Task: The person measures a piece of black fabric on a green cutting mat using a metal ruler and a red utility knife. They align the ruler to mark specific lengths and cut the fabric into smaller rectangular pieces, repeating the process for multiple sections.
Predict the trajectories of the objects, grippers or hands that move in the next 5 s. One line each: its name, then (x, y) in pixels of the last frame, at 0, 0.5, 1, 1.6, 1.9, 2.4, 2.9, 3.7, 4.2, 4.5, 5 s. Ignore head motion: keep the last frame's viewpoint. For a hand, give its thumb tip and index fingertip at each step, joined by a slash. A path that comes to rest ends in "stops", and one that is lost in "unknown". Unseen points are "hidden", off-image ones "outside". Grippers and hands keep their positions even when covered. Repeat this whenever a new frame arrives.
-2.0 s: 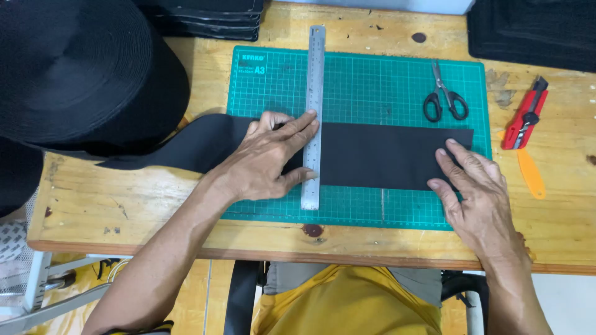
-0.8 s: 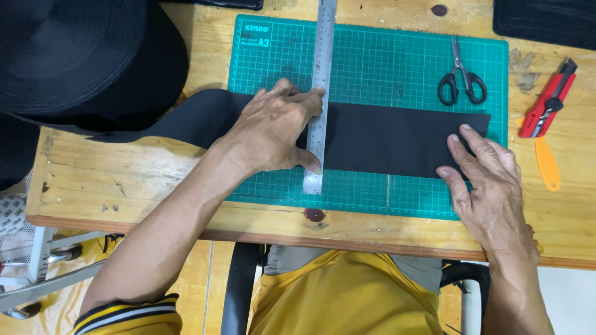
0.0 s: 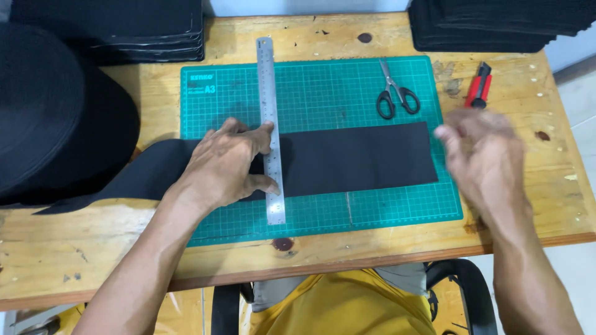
red utility knife: (479, 91) (489, 89) (377, 153) (305, 161) (297, 161) (278, 166) (278, 168) (278, 179) (276, 205) (270, 223) (281, 238)
left hand: (271, 193)/(272, 130) (274, 197)/(271, 147) (275, 194)/(272, 136) (272, 190)/(266, 154) (272, 188)/(269, 153) (272, 188)/(266, 153) (273, 188)/(265, 153) (276, 185)/(267, 149) (279, 188)/(272, 149) (283, 192)/(274, 149) (281, 193)/(272, 149)
right hand: (441, 128)/(446, 129) (478, 99)/(491, 87) (376, 140)/(364, 117) (298, 167)/(297, 133) (294, 169)/(294, 135) (275, 182)/(284, 139) (276, 184)/(283, 142) (277, 197)/(283, 152) (273, 219)/(280, 171) (271, 238)/(272, 189) (281, 257)/(283, 203)

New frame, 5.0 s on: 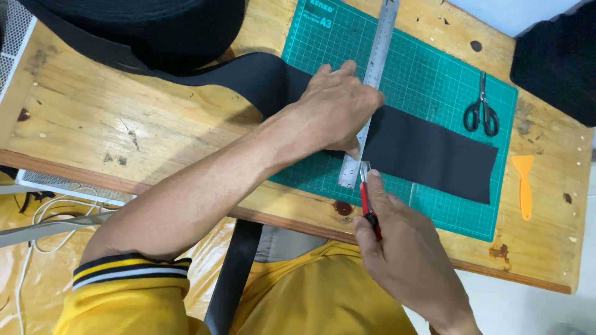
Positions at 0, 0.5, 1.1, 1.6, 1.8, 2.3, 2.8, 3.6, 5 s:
metal ruler: (371, 89) (381, 88) (391, 87) (390, 87) (388, 88) (389, 85) (390, 87) (413, 81) (469, 60)
red utility knife: (368, 203) (384, 212) (395, 136) (387, 136) (386, 136) (380, 139) (374, 173) (517, 151) (552, 169)
black fabric rectangle: (429, 154) (429, 154) (429, 154) (429, 154) (429, 154) (429, 154) (429, 154) (429, 154) (452, 115)
long black fabric strip: (253, 78) (253, 78) (253, 78) (253, 78) (253, 78) (253, 78) (253, 78) (253, 78) (265, 51)
left hand: (351, 160)/(363, 113) (352, 158)/(361, 108) (351, 157)/(358, 111) (352, 156)/(358, 111) (351, 156)/(357, 112) (351, 151)/(363, 109) (350, 155)/(360, 106) (342, 152)/(352, 110) (349, 104)/(357, 64)
right hand: (357, 221)/(369, 171) (374, 234)/(390, 182) (384, 142)/(400, 105) (378, 144)/(395, 104) (377, 145)/(393, 104) (373, 150)/(389, 106) (367, 188)/(378, 142) (507, 162)/(530, 138) (484, 142)/(490, 143)

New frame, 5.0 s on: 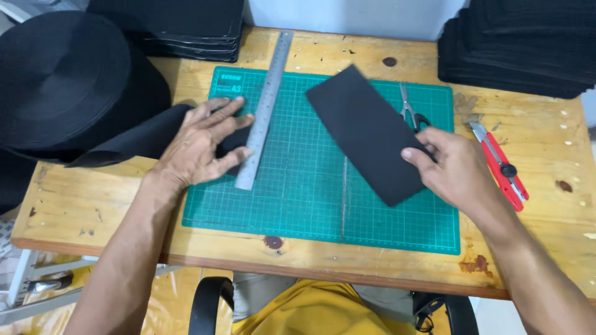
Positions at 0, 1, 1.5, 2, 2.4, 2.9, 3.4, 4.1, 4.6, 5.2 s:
metal ruler: (265, 108) (281, 88) stops
black-handled scissors: (410, 112) (410, 112) (422, 102) (444, 84) stops
black fabric rectangle: (370, 135) (351, 132) (348, 132) (349, 138) (359, 140) (363, 149) (358, 131) (347, 148) (362, 155) (367, 151)
long black fabric strip: (163, 133) (188, 127) stops
left hand: (247, 153)/(252, 119) (317, 108)/(302, 52) (320, 106)/(312, 79) (312, 104)/(298, 75) (323, 106)/(316, 80) (323, 101)/(314, 71) (310, 86)/(309, 65) (321, 135)/(304, 139) (324, 155)/(332, 139) (318, 144)/(324, 128)
right hand: (406, 153)/(416, 152) (380, 173)/(382, 178) (399, 141)/(393, 122) (410, 151)/(402, 115) (400, 132)/(399, 118) (406, 135)/(399, 121) (361, 204)/(354, 191) (418, 132)/(418, 121) (400, 146)/(408, 120) (402, 137)/(411, 115)

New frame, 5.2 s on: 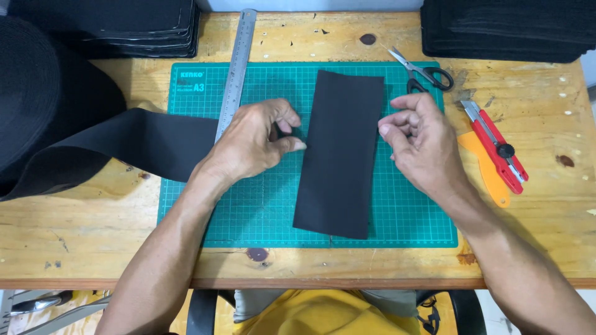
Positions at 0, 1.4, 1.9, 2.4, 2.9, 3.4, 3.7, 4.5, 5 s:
black fabric rectangle: (340, 154) (340, 154) (348, 149) (349, 147) (349, 123) (346, 130) (339, 147) stops
left hand: (293, 146)/(298, 127) (300, 136)/(315, 132) (321, 146)/(326, 121) (318, 139)/(322, 126) (324, 142)/(321, 128) (322, 139)/(320, 124) (330, 160)/(294, 102) (283, 110)/(270, 96) (301, 124)/(314, 103)
right hand: (385, 129)/(393, 103) (377, 156)/(389, 112) (375, 156)/(387, 111) (395, 118)/(421, 73) (383, 137)/(385, 120) (393, 125)/(392, 109) (422, 97)/(431, 70) (372, 172)/(363, 158) (357, 180)/(348, 165)

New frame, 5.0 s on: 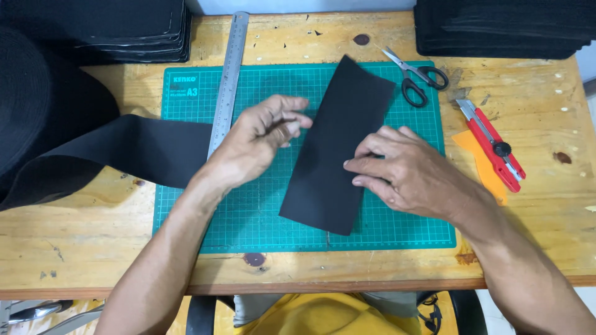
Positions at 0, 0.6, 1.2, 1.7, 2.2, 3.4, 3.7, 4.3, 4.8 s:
metal ruler: (226, 100) (226, 100) (226, 100) (226, 100) (226, 100) (226, 100) (223, 106) (228, 106) (238, 95)
black fabric rectangle: (335, 146) (337, 150) (339, 145) (340, 150) (348, 146) (339, 150) stops
left hand: (296, 128)/(308, 106) (281, 120)/(295, 105) (310, 142)/(299, 95) (298, 138)/(305, 128) (320, 147)/(305, 101) (255, 104)/(241, 84) (237, 114)/(211, 104) (243, 118)/(223, 97) (252, 95)/(235, 86)
right hand: (353, 182)/(344, 168) (393, 127)/(396, 110) (376, 129)/(384, 99) (376, 124)/(390, 94) (362, 135)/(386, 94) (384, 137)/(390, 126) (363, 157)/(373, 138) (367, 154)/(376, 138) (371, 155)/(378, 134)

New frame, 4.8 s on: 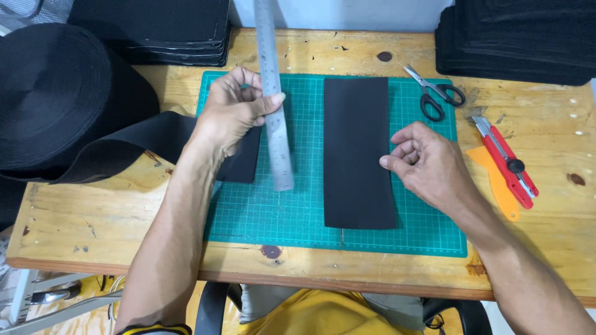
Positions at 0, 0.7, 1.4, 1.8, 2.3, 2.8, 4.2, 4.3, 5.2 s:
metal ruler: (272, 96) (291, 94) (246, 97) (278, 163) (271, 178) (267, 166) (277, 170) (278, 173) (287, 201)
left hand: (283, 97)/(268, 89) (310, 104)/(288, 100) (289, 200)/(300, 189) (340, 184)/(344, 156) (320, 183)/(331, 180) (305, 160)/(317, 159) (314, 162)/(319, 165) (315, 167)/(320, 169) (332, 199)/(330, 200)
right hand: (388, 161)/(396, 142) (380, 157)/(382, 146) (382, 175)/(376, 159) (373, 183)/(362, 172) (388, 153)/(395, 138) (404, 139)/(410, 125) (406, 175)/(410, 171) (403, 182)/(411, 174) (396, 176)/(408, 165)

